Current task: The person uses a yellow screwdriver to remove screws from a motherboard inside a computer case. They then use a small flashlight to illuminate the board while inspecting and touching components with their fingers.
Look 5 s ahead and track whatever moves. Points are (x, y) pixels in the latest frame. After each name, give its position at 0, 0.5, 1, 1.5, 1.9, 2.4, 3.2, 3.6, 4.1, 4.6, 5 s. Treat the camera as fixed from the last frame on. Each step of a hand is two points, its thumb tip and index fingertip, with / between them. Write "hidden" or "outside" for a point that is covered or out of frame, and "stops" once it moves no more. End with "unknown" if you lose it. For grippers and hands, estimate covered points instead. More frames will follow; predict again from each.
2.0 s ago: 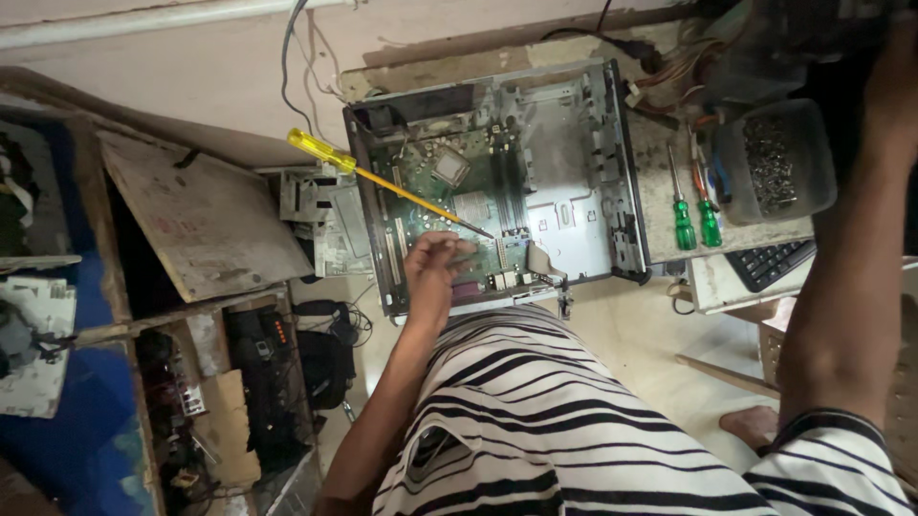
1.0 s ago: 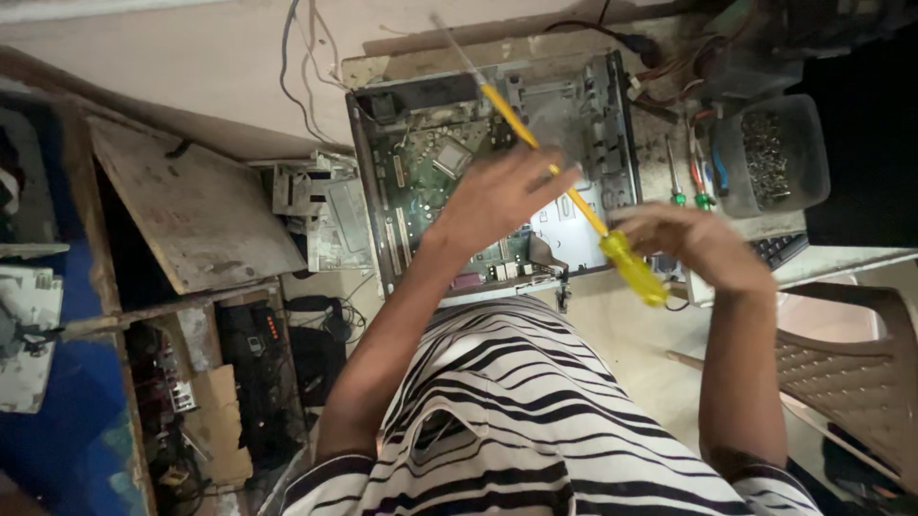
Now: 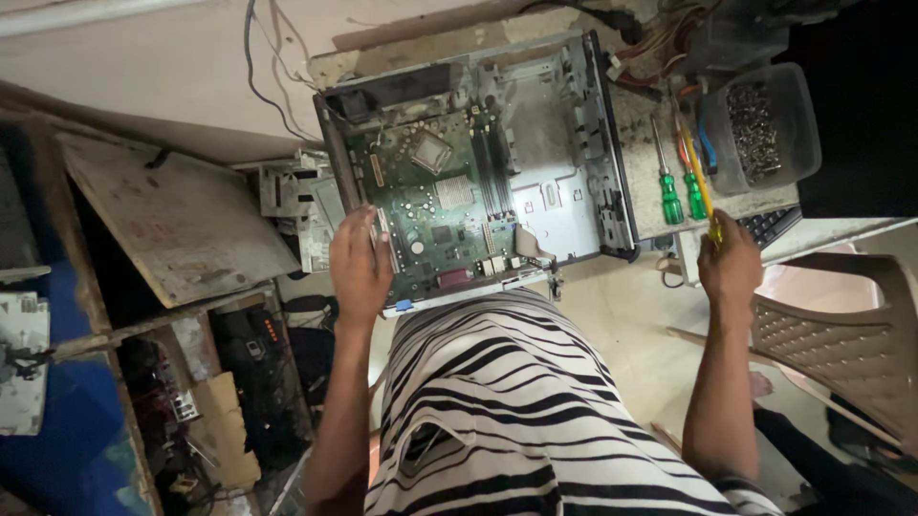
long yellow screwdriver: (699, 175) (684, 151) (676, 145) (682, 168) stops
left hand: (381, 235)/(371, 209) (376, 251)/(371, 210) (377, 241)/(371, 209) (376, 237)/(360, 213) (374, 235)/(358, 213) (372, 236)/(355, 214) (370, 233)/(353, 207) stops
right hand: (706, 235)/(717, 206) (687, 206)/(693, 174) (671, 174)/(678, 161) (456, 211)/(448, 174) (461, 205)/(440, 176) (476, 214)/(440, 174) (470, 209)/(441, 178) (461, 209)/(439, 176) stops

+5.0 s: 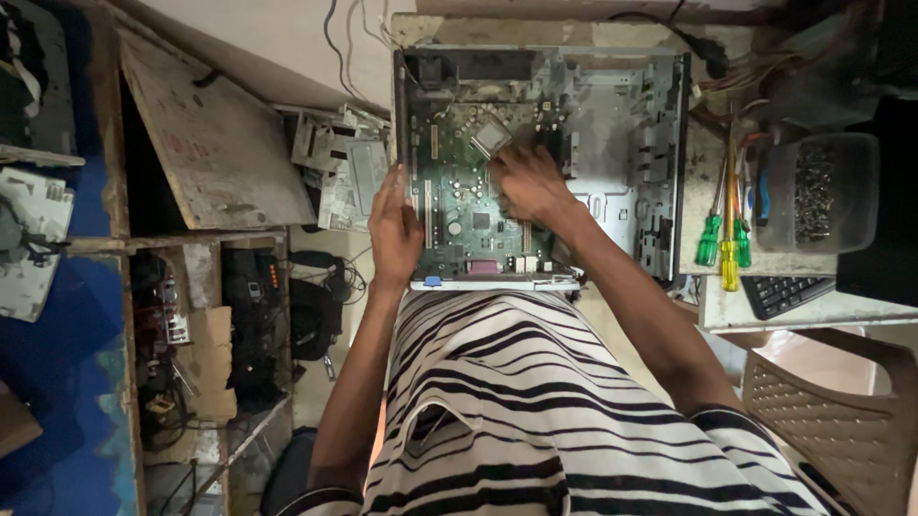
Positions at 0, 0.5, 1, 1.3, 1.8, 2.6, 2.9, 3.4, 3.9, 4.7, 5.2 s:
grey ribbon cable with small circuit board: (567, 264) (567, 264) (567, 264) (572, 256) (565, 252) (560, 245) (556, 249) (558, 250) (558, 249) (556, 249) hidden
left hand: (403, 206)/(400, 165) (403, 204)/(401, 166) (402, 206)/(402, 166) (472, 253)/(479, 227) (488, 272)/(481, 258) (501, 261)/(517, 252) (517, 267)/(540, 263) (521, 260)/(540, 265) (527, 251)/(556, 256) (498, 303)/(486, 274) (477, 281)/(483, 268)
right hand: (502, 203)/(489, 164) (503, 207)/(490, 162) (544, 222)/(546, 209) (565, 251)/(578, 247) (559, 241)/(568, 258) (559, 305)/(545, 272) (561, 297)/(540, 272) (559, 296)/(542, 277) (564, 302)/(542, 278) (557, 302)/(545, 266) (494, 269)/(477, 256)

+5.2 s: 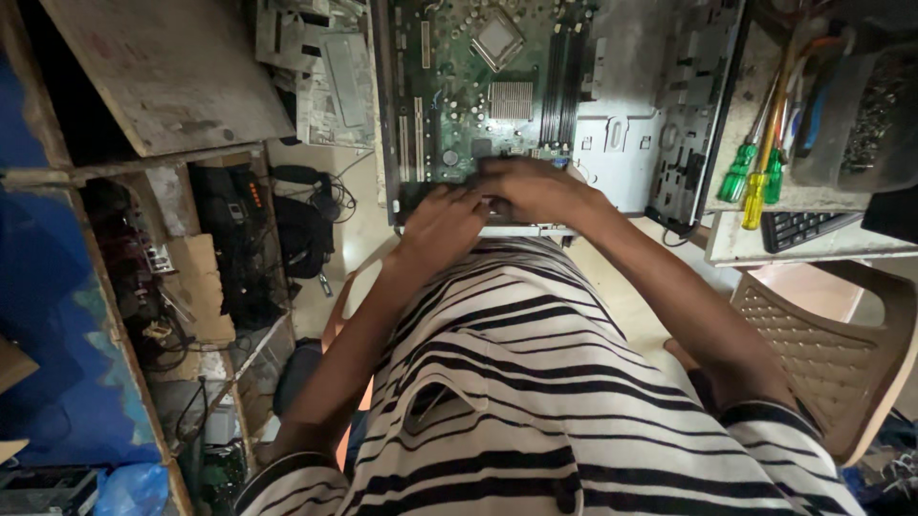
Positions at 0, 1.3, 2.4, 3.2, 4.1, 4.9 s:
left hand: (475, 223)/(482, 208) (463, 238)/(463, 219) (459, 230)/(462, 215) (455, 230)/(464, 214) (456, 235)/(463, 211) (390, 176)/(381, 157)
right hand: (494, 211)/(475, 196) (515, 207)/(476, 203) (506, 199)/(475, 200) (529, 248)/(505, 215) (519, 239)/(502, 203) (434, 176)/(418, 133)

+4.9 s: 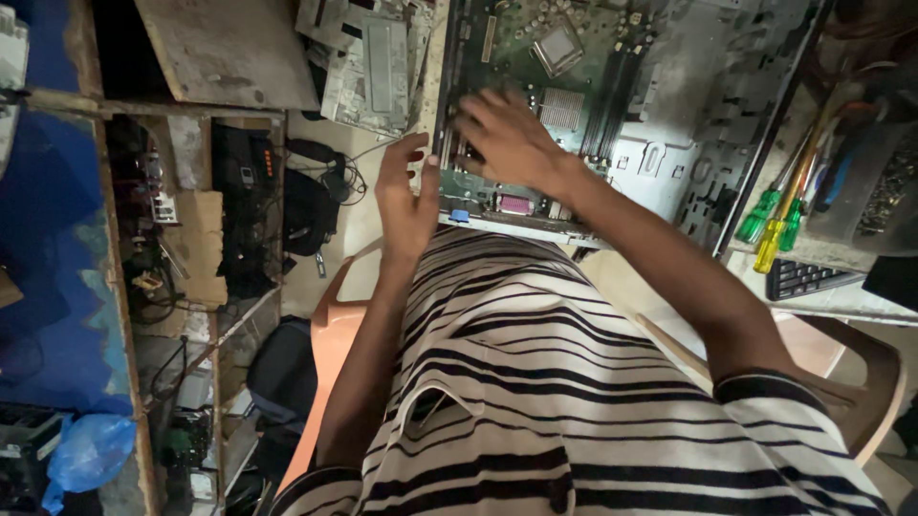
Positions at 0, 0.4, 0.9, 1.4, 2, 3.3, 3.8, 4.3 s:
right hand: (465, 168)/(458, 124) (461, 176)/(460, 113) (462, 182)/(464, 112) (458, 174)/(458, 104) (457, 176)/(461, 108) (650, 199)/(672, 179) (650, 196)/(653, 187) (668, 201)/(674, 201)

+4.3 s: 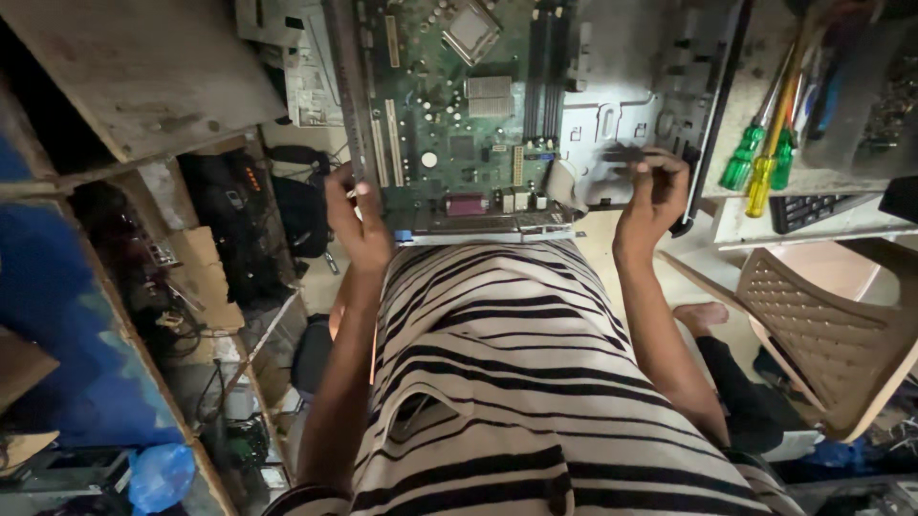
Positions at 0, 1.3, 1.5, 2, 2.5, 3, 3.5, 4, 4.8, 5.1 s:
grey ribbon cable with small circuit board: (565, 188) (570, 190) (569, 192) (610, 141) (447, 97) (653, 185) (612, 231) (575, 200) (568, 184) (568, 185)
left hand: (360, 182)/(359, 166) (357, 182)/(353, 168) (357, 179)/(353, 164) (575, 246)/(579, 178) (492, 149)/(500, 165) (612, 233)/(611, 211) (411, 176)/(415, 151) (397, 176)/(400, 157) stops
right hand: (640, 165)/(647, 164) (581, 213)/(586, 204) (578, 208)/(590, 208) (509, 225)/(513, 221) (474, 261)/(469, 246) (575, 217)/(588, 220) (635, 229)/(626, 235) (620, 206)/(610, 215) (587, 138)/(592, 137) (596, 144)/(597, 142)

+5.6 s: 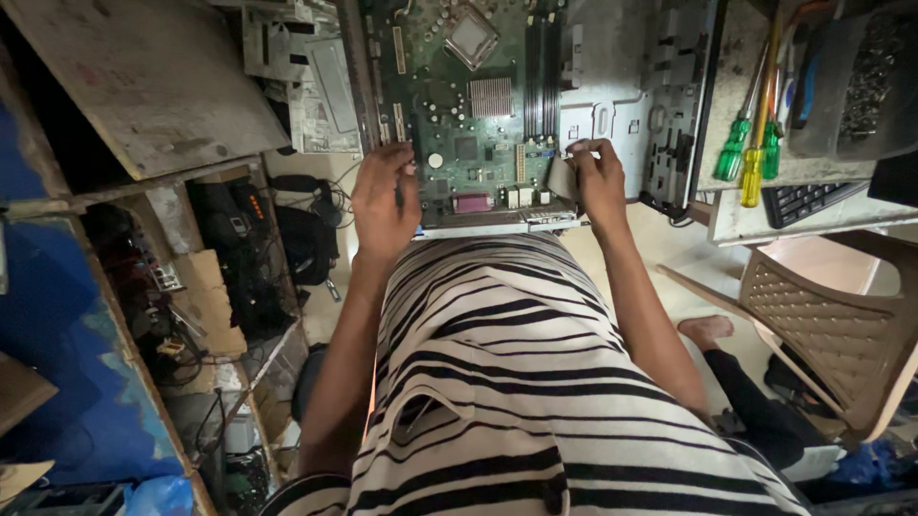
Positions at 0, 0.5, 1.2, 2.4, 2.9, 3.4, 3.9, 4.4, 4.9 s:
left hand: (404, 169)/(408, 153) (408, 168)/(409, 154) (435, 177)/(439, 149) (471, 126)/(478, 64) (473, 127)/(481, 61) (477, 125)/(482, 63) (491, 118)/(485, 58) stops
right hand: (578, 145)/(574, 148) (554, 168)/(574, 154) (549, 168)/(580, 156) (549, 167)/(559, 140) (551, 167)/(549, 141) (548, 165)/(556, 133) (549, 167)/(574, 120) (551, 163)/(582, 124) (576, 146)/(583, 133)

